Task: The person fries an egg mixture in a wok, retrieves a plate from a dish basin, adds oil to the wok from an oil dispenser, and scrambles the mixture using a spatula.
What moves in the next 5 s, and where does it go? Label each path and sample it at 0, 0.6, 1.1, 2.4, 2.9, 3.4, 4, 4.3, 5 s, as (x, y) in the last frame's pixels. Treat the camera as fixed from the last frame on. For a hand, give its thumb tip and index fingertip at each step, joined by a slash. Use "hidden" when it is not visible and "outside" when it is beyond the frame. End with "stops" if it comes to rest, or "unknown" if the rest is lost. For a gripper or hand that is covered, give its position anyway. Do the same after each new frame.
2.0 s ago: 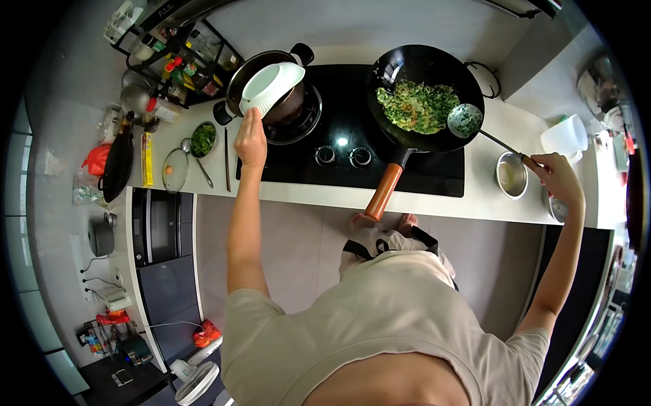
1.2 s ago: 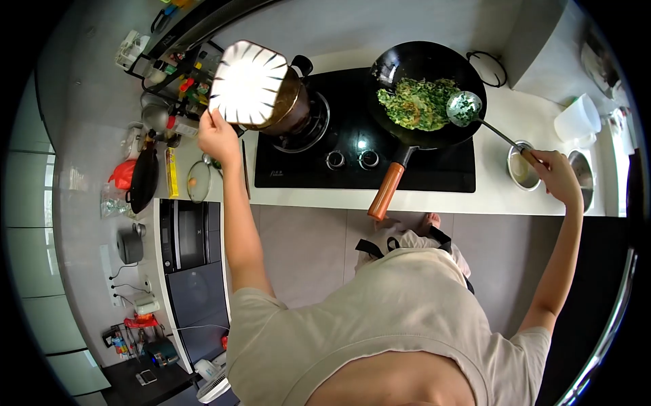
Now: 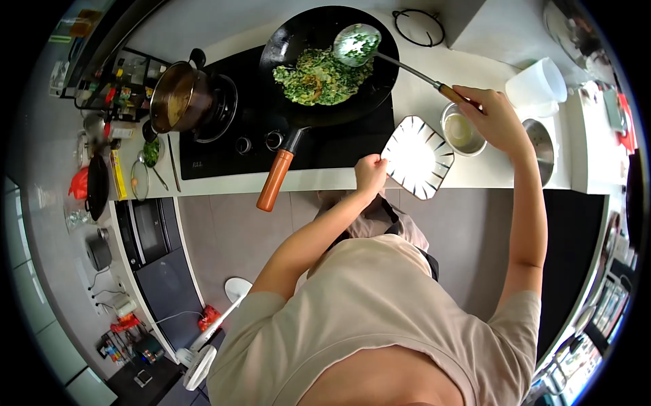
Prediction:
white square plate with dark stripes: (417, 157) (420, 133) stops
metal spatula with wooden handle: (409, 69) (419, 64) (412, 59) (356, 43) (346, 109) (304, 105) (339, 116) (330, 101) (327, 100)
black wok with wooden handle: (330, 69) (330, 69) (311, 76) (294, 86) (293, 84) (286, 81) (286, 83) (284, 80) (293, 79)
egg and chopped greens mixture: (321, 78) (321, 78) (321, 78) (301, 83) (285, 88) (293, 70) (276, 79) (301, 64) (305, 59)
left hand: (386, 160)/(386, 167) (342, 159)/(359, 163) (276, 180)/(283, 178) (270, 183)/(280, 179) (273, 183)/(282, 178) stops
right hand: (463, 103)/(455, 87) (470, 97)/(465, 88) (462, 82)/(462, 80) (416, 71)/(398, 57) (403, 81)/(418, 93) (329, 108)/(341, 124) (395, 98)/(412, 111) (364, 117)/(363, 115) (348, 128)/(350, 120)

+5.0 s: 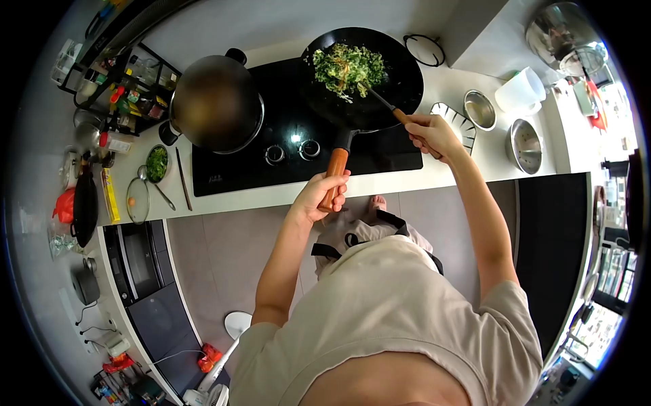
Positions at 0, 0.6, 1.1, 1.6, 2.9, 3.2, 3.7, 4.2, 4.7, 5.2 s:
metal spatula with wooden handle: (384, 103) (410, 102) (408, 122) (407, 118) (384, 90) (396, 98) (421, 100) (413, 104) (381, 125) (372, 111)
egg and chopped greens mixture: (348, 70) (358, 76) (353, 82) (354, 81) (346, 78) (351, 84) (357, 85) (355, 86) (349, 84) (352, 74)
left hand: (344, 177)/(347, 174) (344, 175)/(348, 174) (344, 175)/(348, 174) (344, 175)/(348, 174) (343, 175)/(347, 174) (343, 175)/(347, 174) (344, 175)/(348, 174) (343, 175)/(348, 174) (357, 178)/(358, 174) (367, 181)/(367, 177)
right hand: (408, 126)/(403, 121) (443, 148)/(434, 128) (454, 172)/(438, 145) (440, 139)/(444, 152) (419, 112)/(413, 110) (433, 118)/(421, 124) (462, 132)/(447, 139) (444, 118)/(435, 116) (435, 130)/(422, 131) (386, 127)/(379, 122)

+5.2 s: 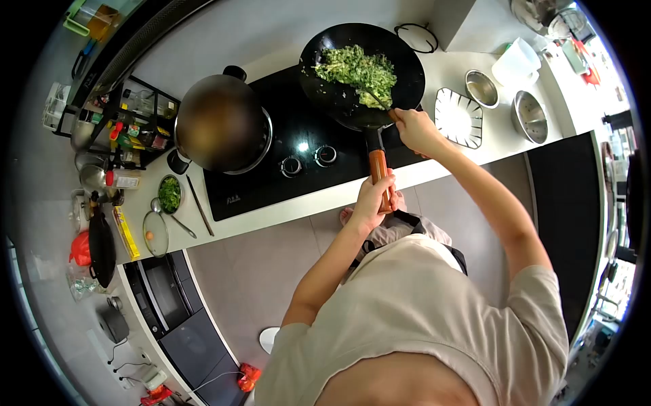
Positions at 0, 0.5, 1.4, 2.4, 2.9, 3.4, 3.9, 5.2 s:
metal spatula with wooden handle: (386, 108) (387, 90) (399, 111) (394, 91) (394, 112) (408, 90) (449, 80) (439, 85)
clear oil dispenser with green lid: (96, 18) (96, 18) (96, 18) (96, 18) (96, 18) (96, 18) (96, 18) (88, 29)
right hand: (402, 121)/(394, 117) (405, 115)/(401, 112) (430, 145)/(422, 133) (416, 105)/(419, 123) (424, 128)/(418, 132) (429, 110)/(429, 123) (485, 85)/(494, 92) (474, 129)/(467, 124)

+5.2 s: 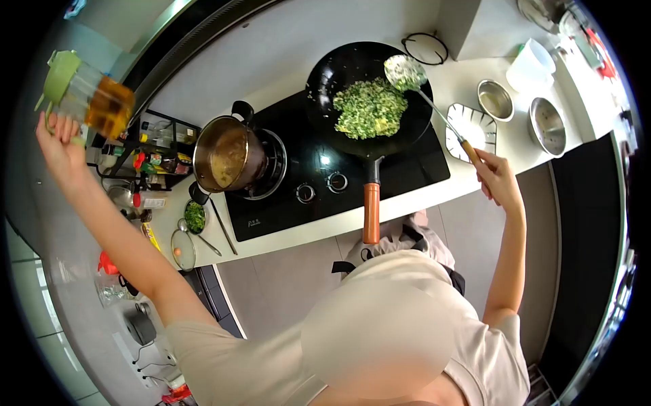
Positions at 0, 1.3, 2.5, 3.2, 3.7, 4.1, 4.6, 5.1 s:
metal spatula with wooden handle: (439, 114) (453, 114) (418, 114) (438, 121) (450, 103) (440, 111) (406, 109) (415, 80)
clear oil dispenser with green lid: (90, 95) (318, 113) (74, 107) (92, 68) (92, 92) stops
egg and chopped greens mixture: (370, 108) (370, 108) (370, 108) (370, 108) (370, 108) (370, 108) (357, 102) (360, 102)
left hand: (49, 106)/(54, 123) (328, 82)/(311, 92) (28, 133)/(38, 138) (68, 69)/(74, 69) (316, 165)/(310, 160) (380, 204)/(382, 203) stops
right hand: (476, 160)/(470, 154) (486, 165)/(477, 152) (454, 151)/(446, 143) (470, 169)/(468, 158) (494, 124)/(493, 122) (463, 103)/(491, 108) (445, 123)/(436, 121) (466, 102)/(442, 84)

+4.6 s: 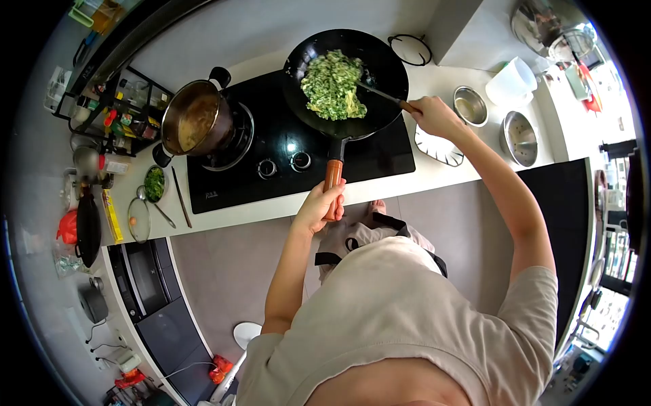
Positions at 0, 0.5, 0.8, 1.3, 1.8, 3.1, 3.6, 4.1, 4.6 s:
metal spatula with wooden handle: (380, 93) (394, 67) (414, 64) (385, 112) (359, 109) (371, 119) (355, 112) (374, 120) (371, 129)
right hand: (417, 111)/(409, 109) (441, 94)/(420, 74) (453, 89)/(439, 77) (431, 89)/(444, 95) (375, 110)/(386, 126) (408, 133)/(402, 128) (385, 135)/(380, 126) (414, 162)/(400, 142) (411, 147)/(405, 141)

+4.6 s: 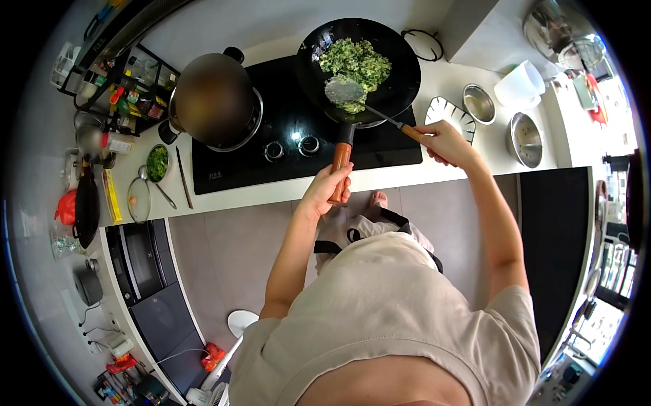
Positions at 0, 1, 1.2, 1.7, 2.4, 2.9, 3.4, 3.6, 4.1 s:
metal spatula with wooden handle: (384, 116) (386, 92) (391, 98) (421, 106) (408, 108) (402, 67) (375, 88) (371, 86) (416, 79)
egg and chopped greens mixture: (355, 70) (345, 69) (348, 72) (356, 76) (350, 78) (351, 78) (344, 80) (347, 79) (358, 80)
right hand: (422, 135)/(416, 130) (420, 115)/(412, 108) (424, 125)/(417, 116) (455, 141)/(438, 136) (443, 123)/(438, 122) (442, 78)/(432, 71) (413, 106)/(406, 100) (415, 106)/(406, 104) (463, 116)/(448, 115)

